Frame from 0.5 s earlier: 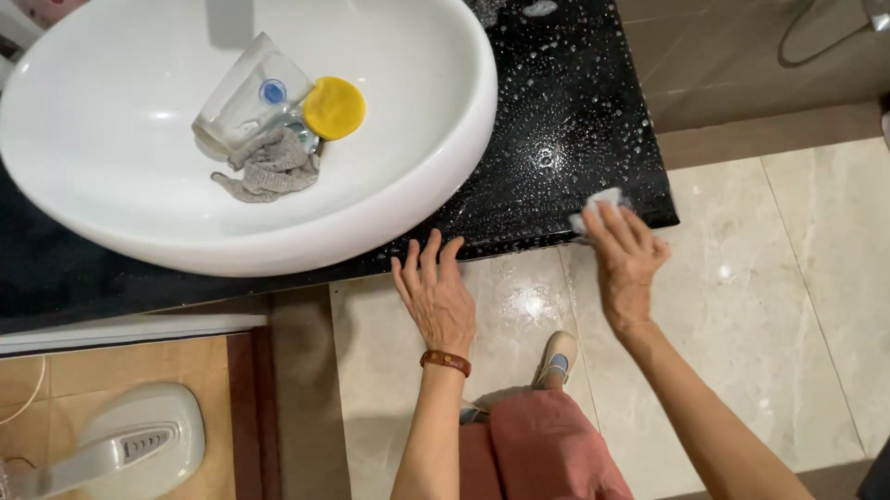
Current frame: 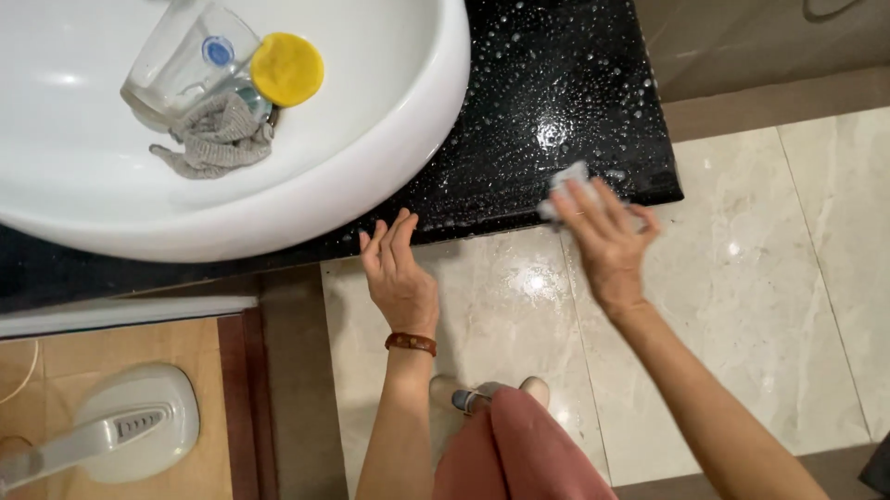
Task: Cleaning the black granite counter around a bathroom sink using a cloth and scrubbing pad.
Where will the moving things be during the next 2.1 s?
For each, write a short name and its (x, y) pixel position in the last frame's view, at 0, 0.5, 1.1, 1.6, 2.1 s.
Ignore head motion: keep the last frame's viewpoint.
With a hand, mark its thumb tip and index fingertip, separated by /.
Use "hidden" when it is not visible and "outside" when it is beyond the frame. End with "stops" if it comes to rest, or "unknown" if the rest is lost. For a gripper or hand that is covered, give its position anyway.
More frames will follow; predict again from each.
crumpled light gray cloth: (569, 192) (675, 199) (653, 207) (578, 210) (459, 240)
left hand: (399, 255)/(409, 217) (430, 240)/(420, 216) (422, 239)/(410, 217) (376, 264)/(393, 227) (288, 302)/(287, 261)
right hand: (577, 217)/(556, 195) (664, 199)/(688, 181) (652, 196)/(665, 200) (568, 202)/(578, 207) (447, 229)/(461, 234)

